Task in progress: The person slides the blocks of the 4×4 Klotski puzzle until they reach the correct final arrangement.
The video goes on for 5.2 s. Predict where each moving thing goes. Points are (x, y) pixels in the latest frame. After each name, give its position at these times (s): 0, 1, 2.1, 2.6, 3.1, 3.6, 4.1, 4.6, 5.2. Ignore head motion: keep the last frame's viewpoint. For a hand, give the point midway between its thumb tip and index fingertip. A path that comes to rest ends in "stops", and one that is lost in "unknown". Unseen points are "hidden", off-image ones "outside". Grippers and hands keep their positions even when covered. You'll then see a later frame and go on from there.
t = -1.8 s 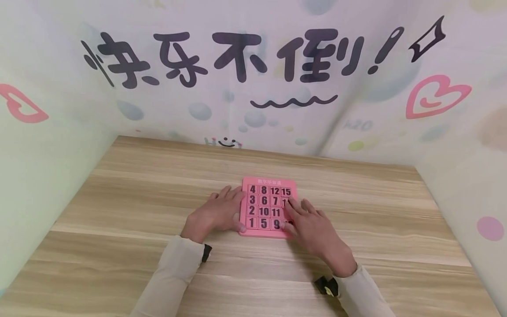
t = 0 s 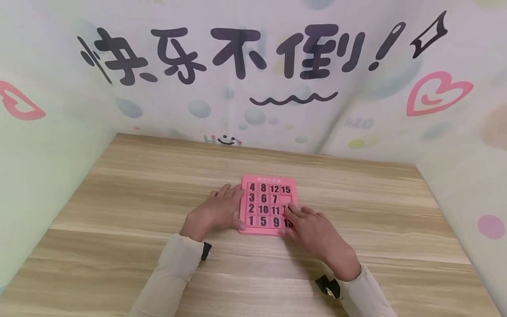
right hand: (282, 219) (282, 222) (280, 199) (280, 200) (279, 202) (279, 204) stops

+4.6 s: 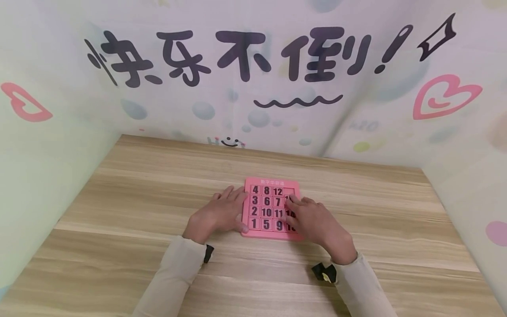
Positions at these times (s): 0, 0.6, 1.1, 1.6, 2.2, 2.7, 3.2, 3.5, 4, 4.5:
right hand: (283, 210) (284, 210) (284, 211) (285, 211) (285, 212) (280, 203) (273, 203) unknown

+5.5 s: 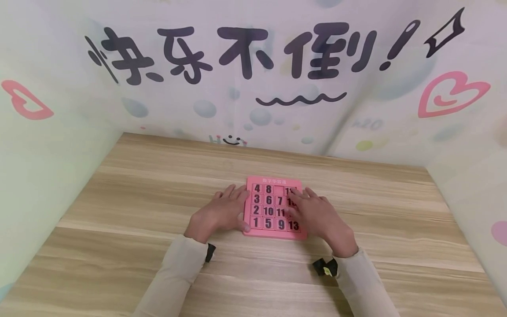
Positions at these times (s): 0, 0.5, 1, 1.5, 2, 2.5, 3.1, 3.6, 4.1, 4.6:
pink number 7 tile: (280, 201) (280, 201) (280, 200) (280, 197) (280, 196) (280, 194) (280, 192) stops
right hand: (285, 201) (286, 201) (275, 212) (275, 209) stops

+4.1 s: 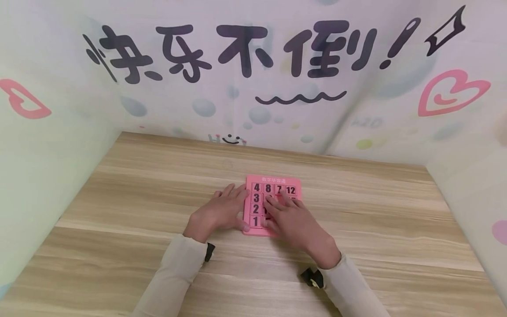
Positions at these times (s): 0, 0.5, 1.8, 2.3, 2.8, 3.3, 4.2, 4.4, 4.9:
pink number 6 tile: (269, 199) (276, 200) stops
pink number 10 tile: (268, 210) (268, 210) (268, 210) (268, 210) (268, 207) hidden hidden hidden (268, 200)
right hand: (262, 213) (267, 211) (269, 216) (266, 223) (266, 219) unknown

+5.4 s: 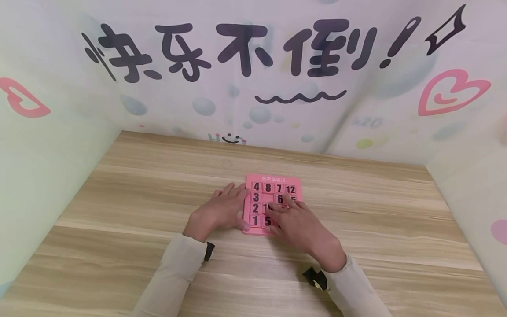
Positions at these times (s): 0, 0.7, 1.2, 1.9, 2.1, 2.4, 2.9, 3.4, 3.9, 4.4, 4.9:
pink number 7 tile: (279, 188) (279, 188) (279, 188) (279, 188) (279, 188) (279, 188) (279, 188) (280, 189) (279, 196) stops
pink number 6 tile: (280, 199) (280, 199) (280, 199) (276, 199) (274, 199) (271, 198) stops
right hand: (265, 220) (267, 217) (276, 212) (270, 211) (269, 210) (266, 210) (271, 203) (273, 200) (273, 207) (274, 211) (288, 198)

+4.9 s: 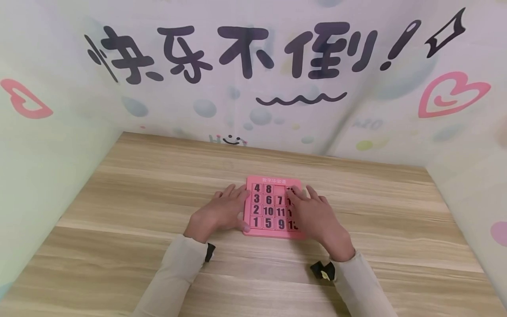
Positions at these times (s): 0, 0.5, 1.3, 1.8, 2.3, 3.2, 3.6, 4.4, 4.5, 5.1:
pink number 8 tile: (269, 188) (269, 188) (268, 188) (269, 189) (272, 189) (279, 190) stops
right hand: (289, 199) (292, 198) (268, 201) (263, 202) (266, 200) (275, 201) (275, 201) (257, 202) (255, 202) (252, 202)

